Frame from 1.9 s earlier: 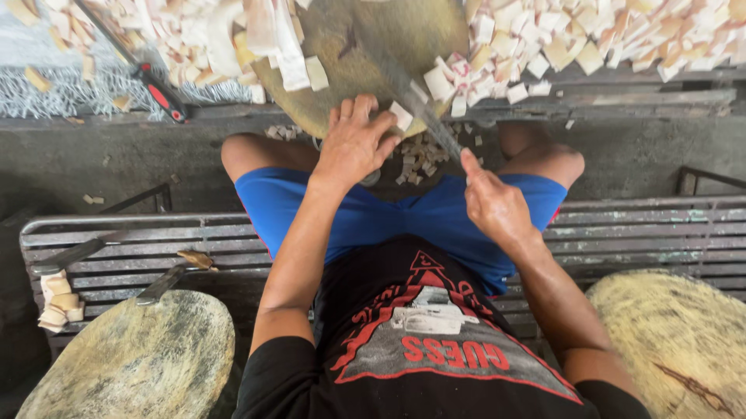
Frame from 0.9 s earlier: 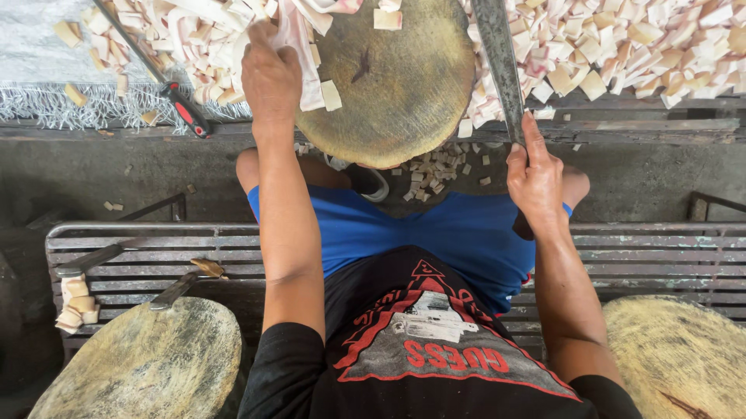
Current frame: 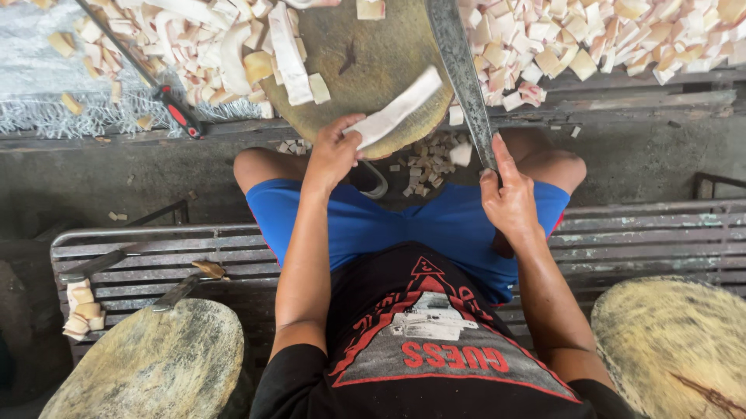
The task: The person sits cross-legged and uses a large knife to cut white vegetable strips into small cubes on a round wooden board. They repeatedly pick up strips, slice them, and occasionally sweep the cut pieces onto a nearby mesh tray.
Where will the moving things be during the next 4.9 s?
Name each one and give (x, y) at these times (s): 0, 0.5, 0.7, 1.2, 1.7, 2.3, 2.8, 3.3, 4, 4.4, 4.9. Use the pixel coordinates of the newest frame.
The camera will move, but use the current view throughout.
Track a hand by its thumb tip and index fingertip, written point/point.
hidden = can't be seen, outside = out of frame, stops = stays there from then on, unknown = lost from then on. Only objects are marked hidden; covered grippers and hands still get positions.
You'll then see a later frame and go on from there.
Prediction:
large knife with wooden handle: (473, 105) (444, 102) (497, 96) (482, 103) (433, 119) (444, 107) (436, 114) (475, 106) (435, 122) (412, 131) (413, 132)
long white strip: (394, 112) (395, 110) (389, 113) (391, 114) (392, 115) (387, 115) (395, 113) (409, 96) (384, 120) stops
left hand: (361, 139)/(365, 121) (355, 149)/(352, 123) (361, 147)/(358, 121) (371, 143)/(369, 120) (379, 141)/(375, 120) (380, 138)/(375, 117) (388, 136)/(381, 115) (406, 118)/(401, 90) (378, 140)/(374, 120) stops
right hand: (490, 171)/(500, 133) (484, 181)/(480, 144) (505, 175)/(518, 140) (494, 177)/(502, 142) (475, 183)/(475, 147) (480, 179)/(479, 141) (476, 185)/(472, 149) (495, 173)/(502, 136) (477, 197)/(471, 161) (461, 191)/(451, 162) (463, 194)/(455, 170)

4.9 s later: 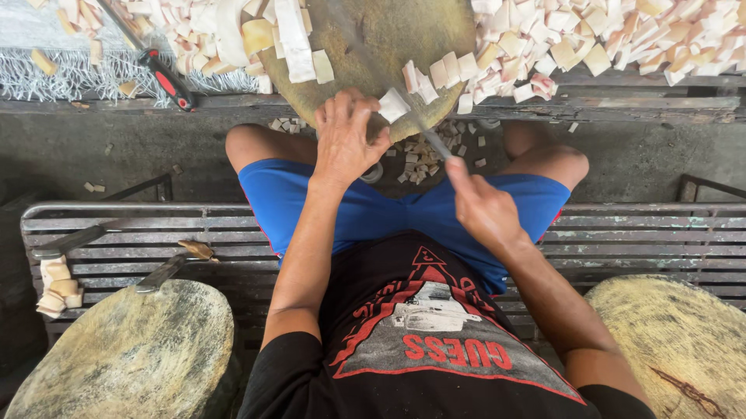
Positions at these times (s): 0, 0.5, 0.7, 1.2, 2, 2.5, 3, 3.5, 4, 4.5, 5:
large knife with wooden handle: (420, 123) (408, 140) (479, 67) (453, 60) (498, 97) (456, 104) (454, 108) (441, 106) (500, 108) (464, 109) (434, 116)
flat white strip: (294, 37) (294, 37) (294, 37) (296, 4) (417, 107) (407, 114) (397, 120) (400, 116) (435, 88) (399, 110) (398, 107)
left hand: (386, 131)/(377, 105) (356, 137)/(351, 126) (368, 125)/(367, 110) (316, 57)/(277, 9) (404, 128)/(420, 92) (392, 141)/(391, 109) (385, 146)/(383, 121) (379, 145)/(384, 127) (430, 107)/(419, 71) (386, 140)/(390, 119) (374, 143)/(377, 128)
right hand: (466, 190)/(461, 165) (471, 200)/(462, 168) (504, 139)/(505, 107) (463, 103)/(471, 58) (504, 173)/(524, 132) (490, 179)/(495, 143) (483, 177)/(486, 142) (478, 180)/(478, 145) (506, 177)/(525, 137) (486, 178)/(495, 143) (480, 189)/(479, 154)

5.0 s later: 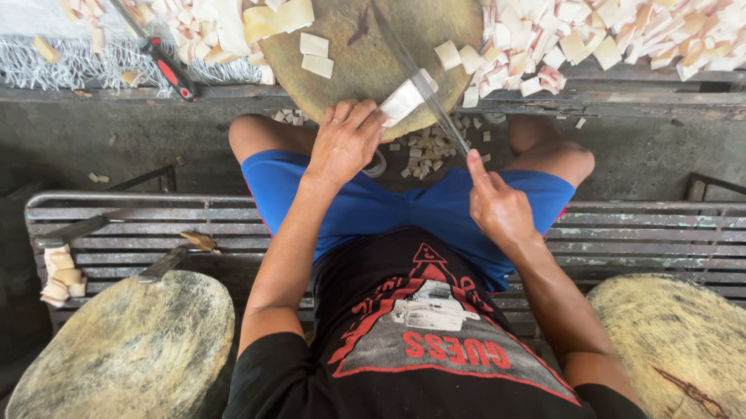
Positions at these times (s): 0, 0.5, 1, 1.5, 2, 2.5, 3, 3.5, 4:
large knife with wooden handle: (438, 109) (424, 119) (414, 123) (411, 129) (413, 138) (528, 41) (504, 58) (518, 111) (541, 94)
flat white strip: (402, 100) (391, 106) (388, 107) (386, 107) (391, 105) hidden hidden hidden hidden
white strip with pink end: outside outside outside outside outside outside outside (421, 97) (431, 93)
left hand: (377, 136)/(380, 120) (374, 131)/(379, 117) (375, 131)/(378, 118) (378, 127)/(371, 106) (389, 145)/(388, 138) (393, 99)/(397, 72) outside (432, 88)/(439, 56) (429, 111)/(423, 80)
right hand: (482, 184)/(482, 149) (470, 186)/(470, 154) (461, 195)/(458, 162) (460, 195)/(455, 161) (478, 193)/(469, 163) (524, 98)/(544, 53) (496, 120)/(517, 79) (504, 172)/(530, 133) (521, 173)/(549, 140)

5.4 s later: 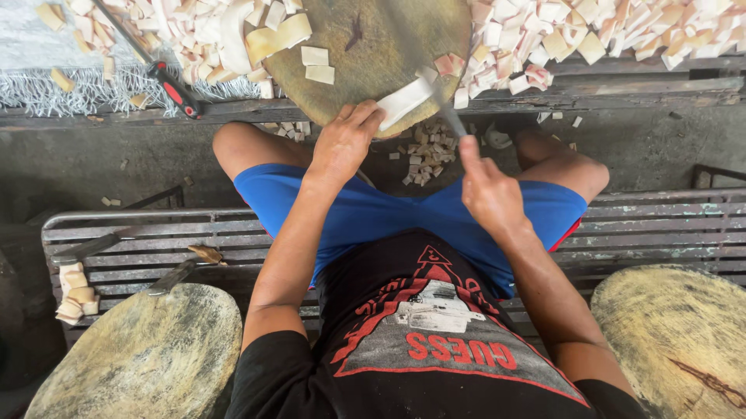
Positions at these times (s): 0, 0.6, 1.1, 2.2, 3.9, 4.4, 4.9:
large knife with wooden handle: (441, 100) (436, 99) (422, 111) (456, 86) (421, 34) (485, 84) (492, 100)
white strip with pink end: (399, 105) (389, 108) (386, 112) hidden hidden hidden hidden
thin curved white strip: hidden hidden hidden hidden hidden outside (413, 55)
left hand: (365, 132)/(379, 114) (366, 129)/(379, 109) (372, 128)/(381, 111) (390, 132)/(392, 124) outside (333, 2)/outside (400, 90)/(401, 48)
right hand: (478, 169)/(483, 132) (471, 170)/(471, 131) (462, 178)/(457, 140) (490, 152)/(487, 118) (425, 86)/(438, 40) (481, 138)/(502, 96) (487, 154)/(507, 114)

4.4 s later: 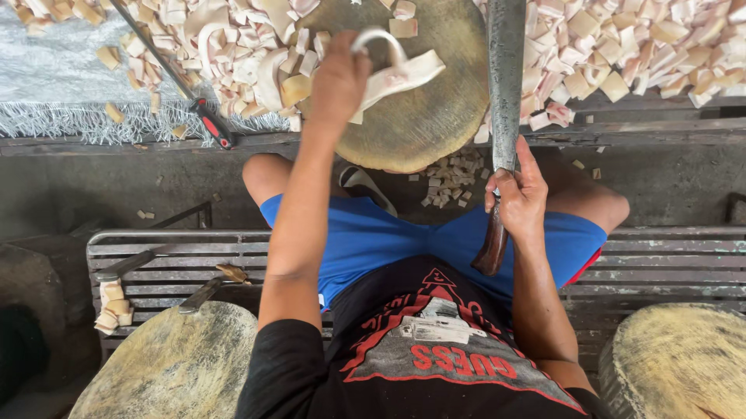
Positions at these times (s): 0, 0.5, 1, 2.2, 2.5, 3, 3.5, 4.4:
large knife with wooden handle: (505, 122) (512, 137) (502, 145) (496, 151) (449, 165) (534, 133) (574, 136) (528, 134)
thin curved white strip: (382, 36) (434, 96) (447, 127) (412, 95) (298, 53) (454, 112) (434, 143) (428, 139)
wide white strip with pink spot: (399, 78) (388, 87) (393, 85) (387, 87) stops
left hand: (359, 50)/(352, 34) (421, 128)/(423, 89) (378, 122)/(382, 95) (391, 105)/(397, 108) (301, 68)/(301, 51) (416, 132)/(430, 97) (398, 168)/(406, 137) (410, 162)/(407, 127)
right hand: (501, 174)/(521, 134) (507, 190)/(528, 151) (502, 192)/(517, 155) (499, 208)/(515, 170) (476, 230)/(480, 195) (541, 198)/(554, 164) (559, 210)/(589, 183) (539, 210)/(554, 179)

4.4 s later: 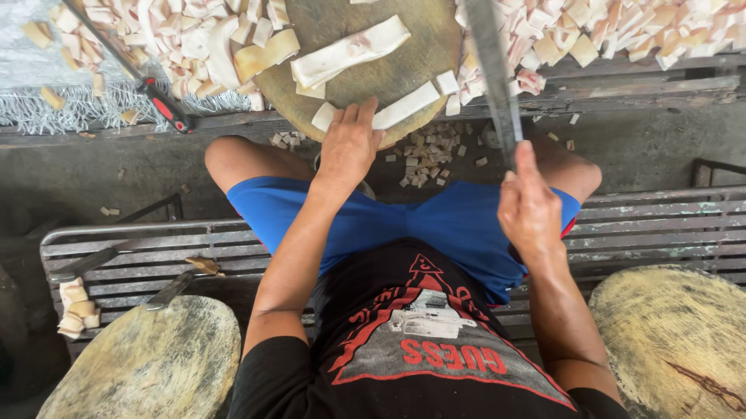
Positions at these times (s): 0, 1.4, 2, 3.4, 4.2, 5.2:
large knife with wooden handle: (500, 99) (512, 110) (447, 135) (489, 90) (474, 89) (466, 81)
thin curved white strip: (399, 109) (413, 96) (410, 103) hidden hidden hidden
wide white strip with pink spot: (350, 52) (350, 52) (348, 53) (378, 100) (374, 85) (387, 95)
left hand: (381, 135)/(376, 98) (410, 112)/(405, 86) (339, 99)/(339, 72) (375, 121)/(369, 82) (372, 92)/(371, 78) (385, 119)/(377, 90)
right hand: (513, 178)/(527, 145) (519, 190)/(535, 160) (491, 209)/(493, 177) (499, 164)/(513, 126) (491, 164)/(499, 123) (494, 153)/(497, 111)

